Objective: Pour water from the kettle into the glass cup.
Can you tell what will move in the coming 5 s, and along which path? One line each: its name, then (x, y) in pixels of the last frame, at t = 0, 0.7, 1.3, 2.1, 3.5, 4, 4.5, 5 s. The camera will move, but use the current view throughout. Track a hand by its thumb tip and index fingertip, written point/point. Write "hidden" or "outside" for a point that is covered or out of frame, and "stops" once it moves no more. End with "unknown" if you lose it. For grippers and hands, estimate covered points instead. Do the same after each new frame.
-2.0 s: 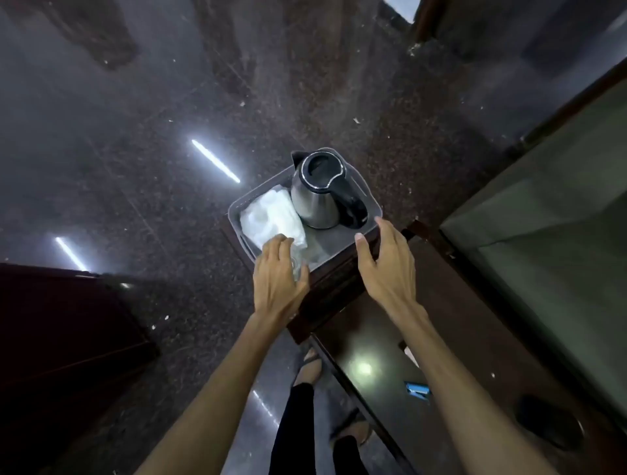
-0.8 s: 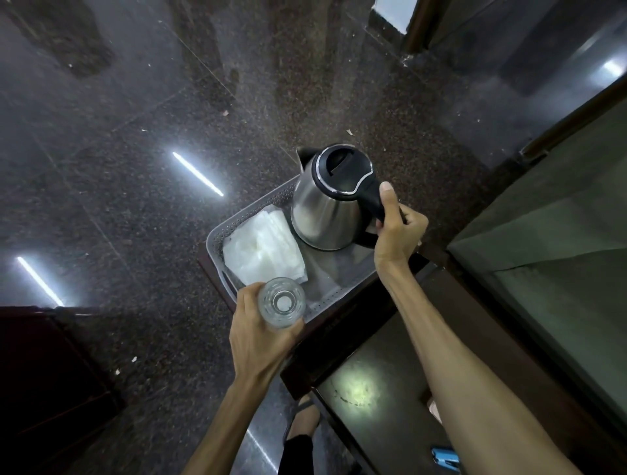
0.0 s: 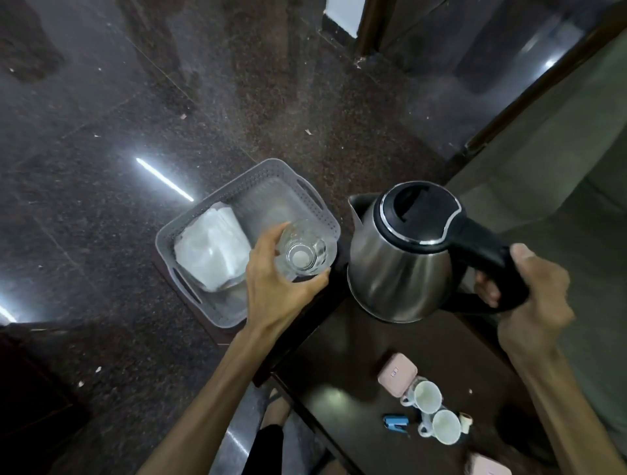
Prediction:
steel kettle with black handle: (411, 253) (428, 325) (423, 327) (427, 324) (419, 320) (410, 317) (405, 312) (380, 260)
clear drinking glass: (306, 251) (333, 281) (334, 288) (333, 289) (328, 289) (326, 289) (325, 288) (295, 263)
left hand: (327, 270)/(294, 229) (348, 304)/(324, 261) (349, 311)/(327, 269) (347, 310)/(323, 269) (345, 309)/(320, 269) (346, 309)/(320, 269) (344, 306)/(315, 269) (318, 277)/(281, 244)
right hand: (516, 244)/(475, 271) (470, 288)/(467, 322) (429, 284)/(456, 317) (426, 275)/(446, 305) (411, 278)/(441, 313) (408, 279)/(435, 311) (452, 277)/(451, 318) (463, 240)/(446, 285)

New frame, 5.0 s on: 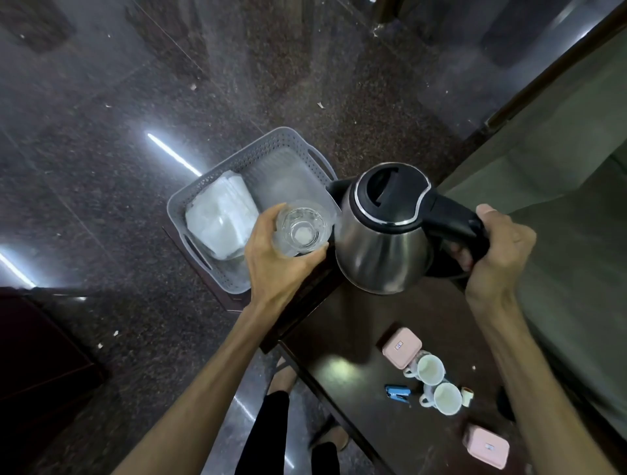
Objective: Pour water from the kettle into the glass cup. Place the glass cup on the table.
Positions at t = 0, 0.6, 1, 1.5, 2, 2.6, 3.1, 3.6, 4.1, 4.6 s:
steel kettle with black handle: (389, 230) (301, 171) (289, 178) (286, 177) (288, 183) stops
clear drinking glass: (304, 228) (237, 191) (241, 205) (252, 214) (268, 235) (397, 300) (504, 355) (489, 348) (476, 348) (476, 349)
left hand: (326, 243)/(290, 209) (261, 199)/(219, 175) (265, 213)/(226, 190) (274, 225)/(237, 198) (290, 245)/(256, 217) (425, 327)/(399, 282) (529, 393)/(518, 342) (502, 376)/(498, 338) (490, 374)/(486, 338) (485, 374)/(475, 332)
right hand: (478, 205)/(457, 250) (356, 162)/(338, 194) (333, 172)/(320, 195) (330, 180)/(323, 209) (346, 231)/(350, 218) (388, 324)/(424, 287) (492, 368)/(530, 353) (487, 361)/(504, 346) (460, 364)/(488, 346) (478, 377)/(507, 362)

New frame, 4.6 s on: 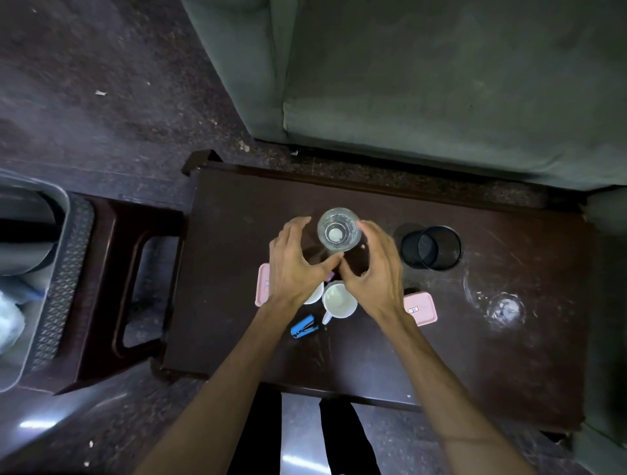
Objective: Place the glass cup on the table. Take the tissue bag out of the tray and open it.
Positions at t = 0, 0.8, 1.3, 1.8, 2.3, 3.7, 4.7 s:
clear zip bag of tissues: (10, 321) (10, 321) (10, 321) (18, 289) (34, 303) (23, 287) (156, 276)
left hand: (341, 256)/(310, 220) (169, 295)/(151, 267) outside outside outside outside (19, 322)/(13, 303)
right hand: (343, 263)/(361, 225) (194, 289)/(189, 266) outside outside outside outside (92, 307)/(100, 300)

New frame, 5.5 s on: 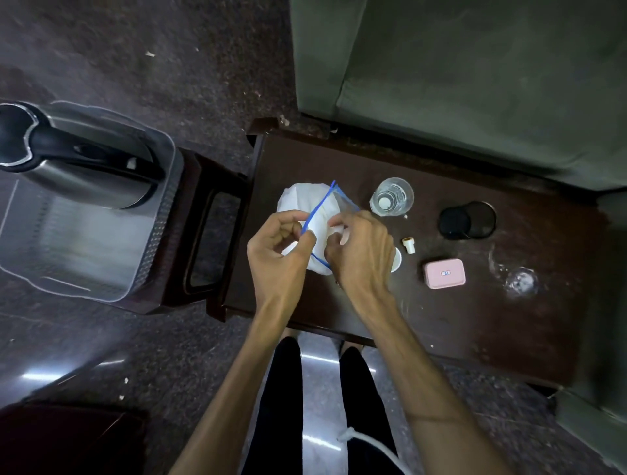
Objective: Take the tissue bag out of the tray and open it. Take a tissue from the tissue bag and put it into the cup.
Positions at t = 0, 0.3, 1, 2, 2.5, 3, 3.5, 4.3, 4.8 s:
clear zip bag of tissues: (313, 221) (346, 224) (381, 251) (399, 261) (397, 262) (423, 246) (472, 255) (481, 264) (494, 262)
white tissue: hidden hidden hidden hidden (431, 277) (449, 266) (511, 273) (508, 219) (492, 218)
left hand: (306, 238)/(311, 221) (340, 244)/(344, 232) (382, 275)/(389, 264) (382, 276)/(382, 263) (376, 265)/(380, 247) (390, 243)/(396, 225) (430, 251)/(440, 234) (429, 258)/(447, 242) (441, 257)/(460, 241)
right hand: (339, 237)/(331, 220) (338, 236)/(360, 231) (388, 259)/(401, 264) (384, 272)/(386, 267) (456, 278)/(437, 265) (467, 267)/(463, 278) (521, 275)/(516, 263) (527, 220)/(513, 201) (511, 219)/(507, 204)

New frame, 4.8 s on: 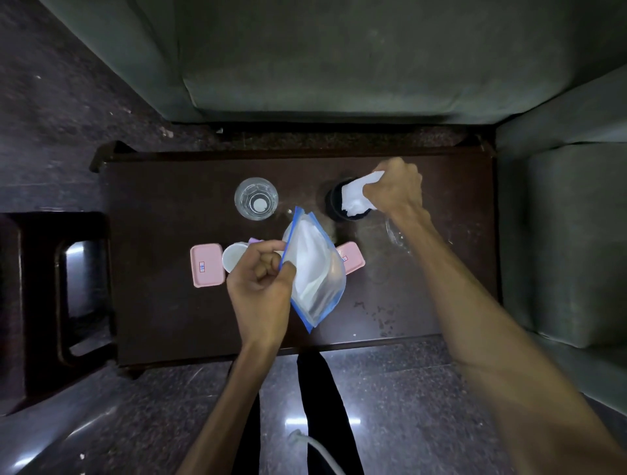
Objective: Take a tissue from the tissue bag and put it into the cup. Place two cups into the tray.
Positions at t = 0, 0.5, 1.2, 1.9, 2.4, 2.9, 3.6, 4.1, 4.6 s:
clear zip bag of tissues: (313, 267) (327, 260) (360, 258) (366, 301) (411, 290) (410, 276) stops
small white cup: (235, 258) (235, 258) (235, 258) (235, 258) (235, 258) (235, 258) (235, 258) (242, 262) (192, 299)
small white cup: hidden hidden hidden (274, 265) (274, 265) (274, 265) (274, 265) (274, 266) (225, 289)
left hand: (287, 265)/(289, 246) (301, 260)/(303, 241) (307, 230)/(294, 219) (348, 288)/(348, 286) (381, 297)/(387, 277) (384, 299)/(380, 266) (231, 291)/(222, 283) (242, 280)/(244, 289) (189, 326)/(196, 335)
right hand: (377, 191)/(374, 174) (355, 193)/(380, 172) (379, 281)/(378, 269) (401, 314)/(402, 296) (436, 311)/(439, 304) (430, 293)/(434, 288) (256, 286)/(273, 291) (266, 285)/(258, 290) (226, 313)/(208, 320)

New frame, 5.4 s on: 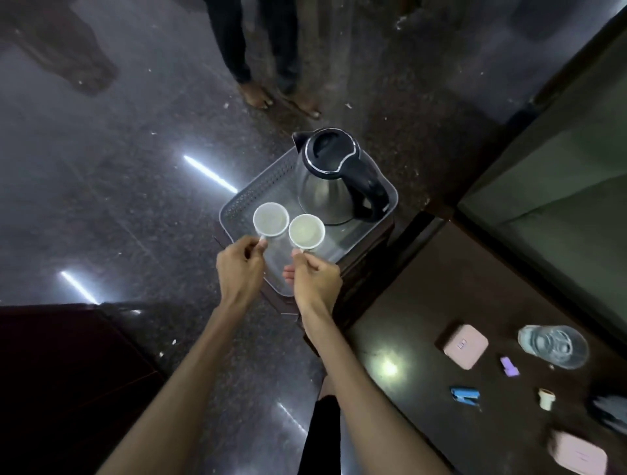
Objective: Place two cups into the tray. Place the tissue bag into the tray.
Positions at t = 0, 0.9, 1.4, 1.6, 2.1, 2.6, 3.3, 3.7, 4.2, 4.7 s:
clear zip bag of tissues: outside outside outside outside outside outside outside outside outside (510, 350)
small white cup: (271, 220) (284, 211) stops
left hand: (262, 241)/(265, 251) (261, 233)/(271, 231) (266, 229)/(267, 227) (293, 246)/(296, 248) (495, 372)/(507, 376) outside outside outside outside (523, 314)/(517, 317)
right hand: (296, 253)/(285, 266) (284, 246)/(278, 246) (286, 251)/(292, 250) (305, 272)/(305, 267) (500, 392)/(500, 385) outside outside outside outside (599, 366)/(579, 374)

